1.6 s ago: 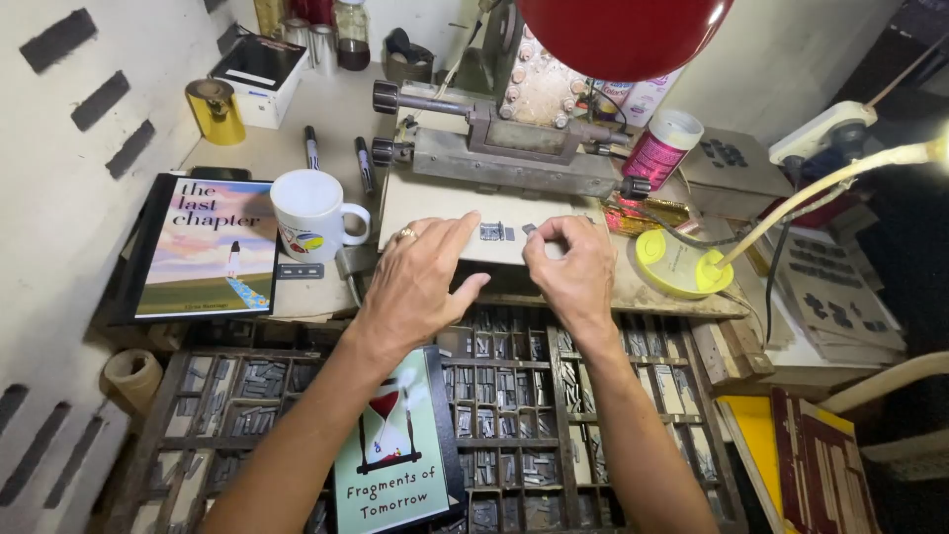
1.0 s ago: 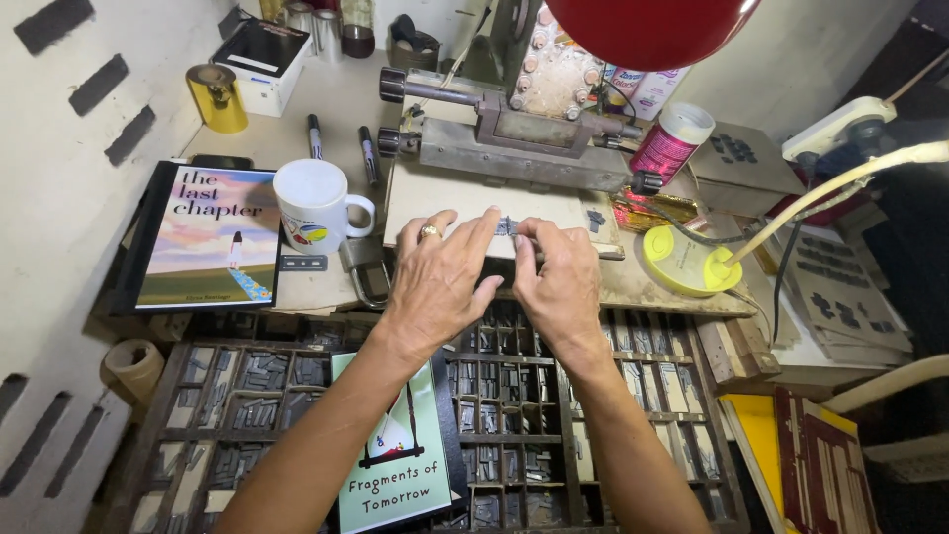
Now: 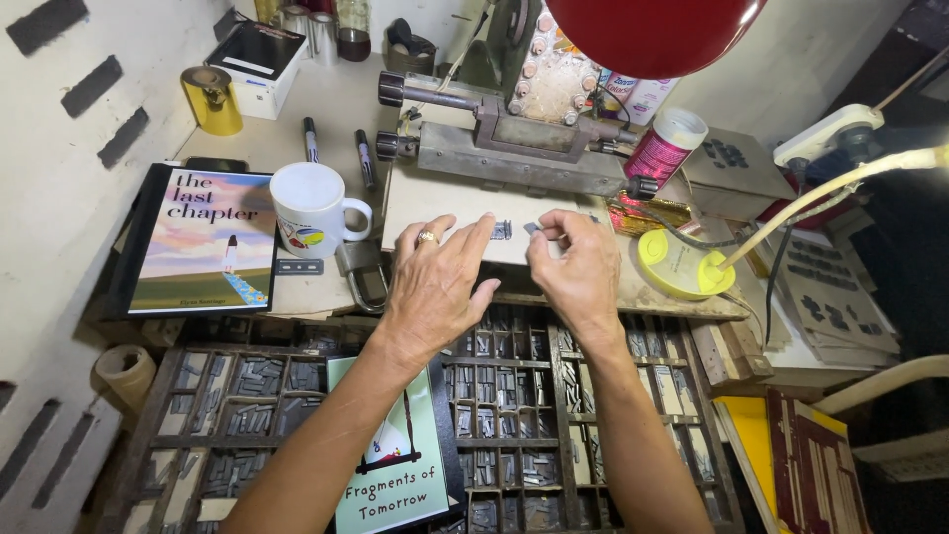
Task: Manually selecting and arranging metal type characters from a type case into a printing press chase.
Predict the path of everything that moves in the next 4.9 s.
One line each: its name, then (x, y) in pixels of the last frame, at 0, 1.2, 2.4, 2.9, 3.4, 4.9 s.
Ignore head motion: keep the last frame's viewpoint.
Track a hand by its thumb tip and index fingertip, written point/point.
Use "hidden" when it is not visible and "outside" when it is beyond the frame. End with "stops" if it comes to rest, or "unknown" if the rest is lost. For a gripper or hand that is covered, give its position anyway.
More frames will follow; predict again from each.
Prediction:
left hand: (491, 285)/(491, 222) (502, 242)/(507, 191) (432, 52)/(391, 114) (359, 14)/(383, 82) (402, 108)/(403, 62) unknown
right hand: (531, 237)/(538, 226) (515, 249)/(503, 196) (629, 124)/(624, 159) (630, 124)/(622, 158) (625, 133)/(619, 127) unknown

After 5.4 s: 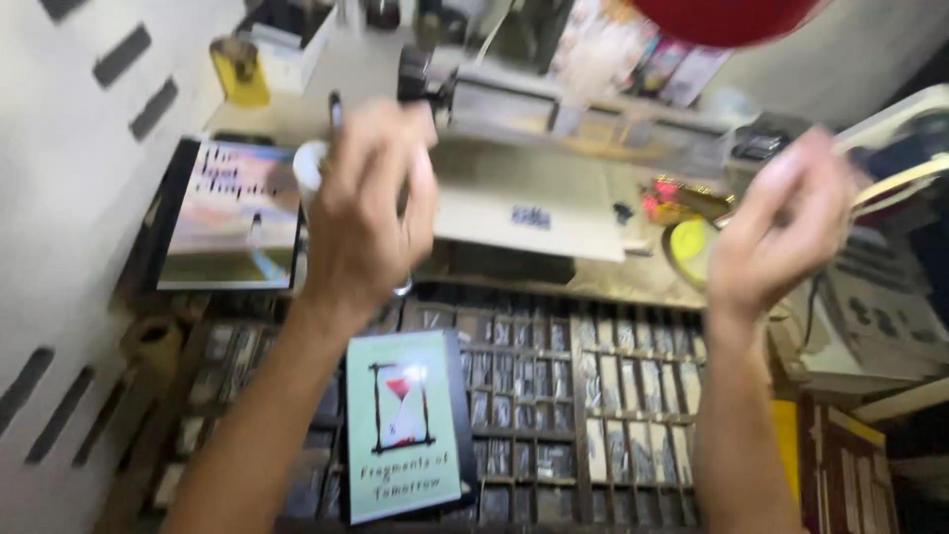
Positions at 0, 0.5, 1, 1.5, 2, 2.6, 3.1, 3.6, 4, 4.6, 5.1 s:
row of metal type: (531, 218) (538, 221) (545, 247) (597, 209) (556, 239) (548, 241) (548, 247) (550, 245) (546, 243) (607, 194) (610, 141)
left hand: (428, 157)/(437, 144) (516, 271)/(524, 224) (521, 255)/(519, 261) (566, 212)/(559, 229) (536, 243)/(525, 253) (524, 252)/(533, 247) (523, 260)/(533, 237) (528, 255)/(530, 251) (525, 252)/(530, 248) (576, 195)/(571, 210) (593, 138)/(581, 147)
right hand: (773, 169)/(757, 175) (534, 261)/(548, 225) (554, 260)/(554, 259) (606, 223)/(605, 215) (566, 247)/(564, 245) (553, 259)/(555, 250) (848, 146)/(800, 138) (581, 261)/(584, 243) (557, 256)/(557, 255) (617, 208)/(611, 203) (626, 143)/(629, 142)

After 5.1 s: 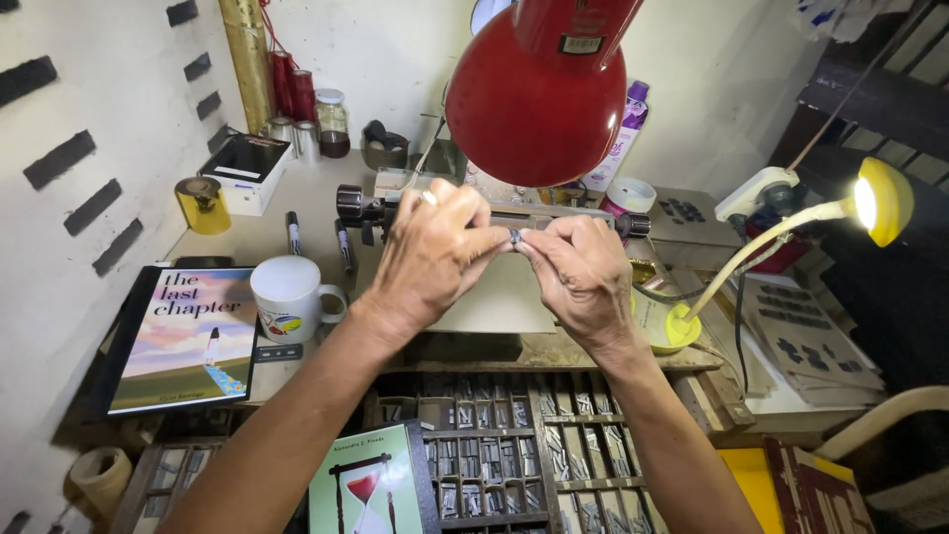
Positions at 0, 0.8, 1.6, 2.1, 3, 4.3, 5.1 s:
left hand: (501, 236)/(493, 244) (488, 259)/(509, 240) (480, 304)/(489, 286) (469, 276)/(491, 241) (425, 295)/(440, 253) (301, 488)/(296, 466) (127, 396)/(169, 423)
right hand: (527, 238)/(529, 237) (690, 220)/(654, 206) (688, 203)/(659, 192) (669, 219)/(660, 200) (648, 239)/(620, 240) (593, 289)/(572, 282) (485, 451)/(496, 425)

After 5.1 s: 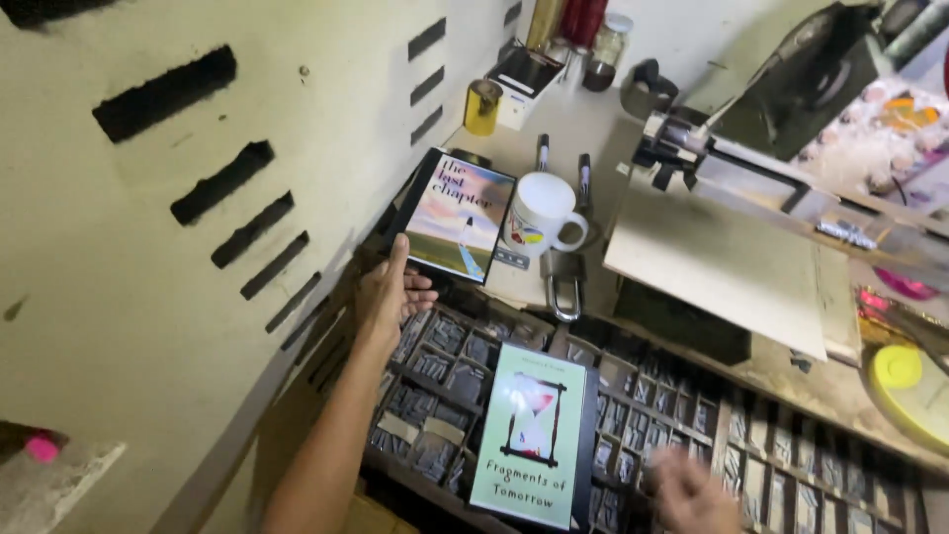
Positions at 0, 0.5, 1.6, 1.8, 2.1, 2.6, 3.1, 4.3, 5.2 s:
"the last chapter" book cover: (457, 217) (425, 284) (478, 466) (482, 474) (495, 472) (405, 479) (398, 489) (528, 455) (462, 433)
green "Fragments of Tomorrow" book: (534, 436) (534, 436) (534, 436) (534, 436) (534, 436) (534, 436) (534, 436) (534, 370) (474, 332)
left hand: (407, 245)/(421, 278) (367, 360)/(382, 388) (394, 515)/(412, 489) (393, 523)/(415, 492) (409, 533)/(433, 499) outside/(395, 521) outside/(343, 520) (481, 452)/(473, 420) (412, 447)/(398, 409)
right hand: (665, 432)/(682, 414) (562, 492)/(615, 454) outside/(533, 519) outside/(533, 523) outside/(513, 533) outside outside/(497, 497) (568, 488)/(579, 462) (574, 501)/(581, 467)

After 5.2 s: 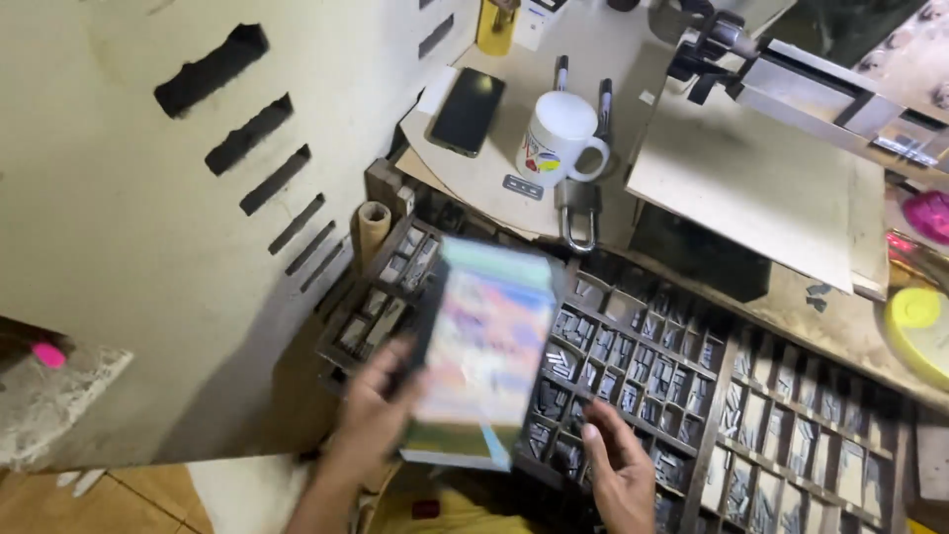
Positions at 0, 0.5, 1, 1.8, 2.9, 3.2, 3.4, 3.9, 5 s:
"the last chapter" book cover: (477, 366) (472, 199) (470, 163) (476, 184) stops
green "Fragments of Tomorrow" book: (498, 263) (497, 174) (496, 99) (486, 77) hidden hidden hidden hidden hidden
left hand: (431, 375)/(415, 340) (440, 196)/(429, 190) (435, 150)/(413, 138) (473, 301)/(478, 297) (583, 477)/(614, 466) (574, 447)/(589, 433) (567, 449)/(589, 434) (584, 461)/(593, 440) (623, 482)/(649, 472)
right hand: (588, 431)/(595, 401) (609, 467)/(606, 454) (556, 462)/(553, 468) unknown

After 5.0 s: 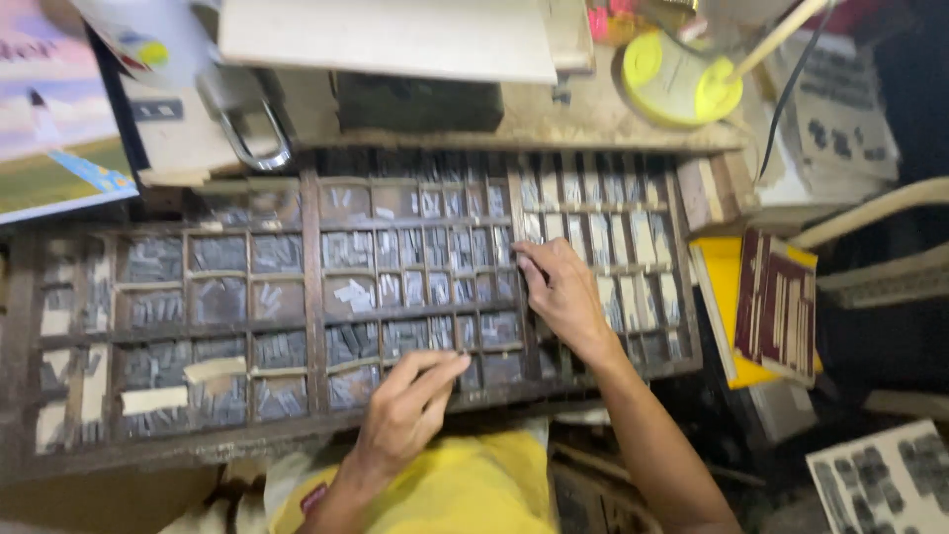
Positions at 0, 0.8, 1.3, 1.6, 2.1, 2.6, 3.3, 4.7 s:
thin metal type piece: hidden (523, 238) (515, 345) (511, 342) (507, 344) hidden hidden hidden
thin metal type piece: hidden hidden hidden hidden hidden hidden (532, 239) (527, 272)
left hand: (450, 380)/(464, 360) (439, 372)/(440, 357) (470, 367)/(478, 353) (491, 354)/(501, 342) (493, 358)/(501, 344) (464, 367)/(480, 342) stops
right hand: (525, 265)/(515, 247) (518, 240)/(525, 249) (535, 337)/(530, 330) (533, 337)/(526, 333) (523, 334)/(516, 341) (525, 280)/(516, 258) (537, 247)/(530, 236) (532, 273)/(524, 270)

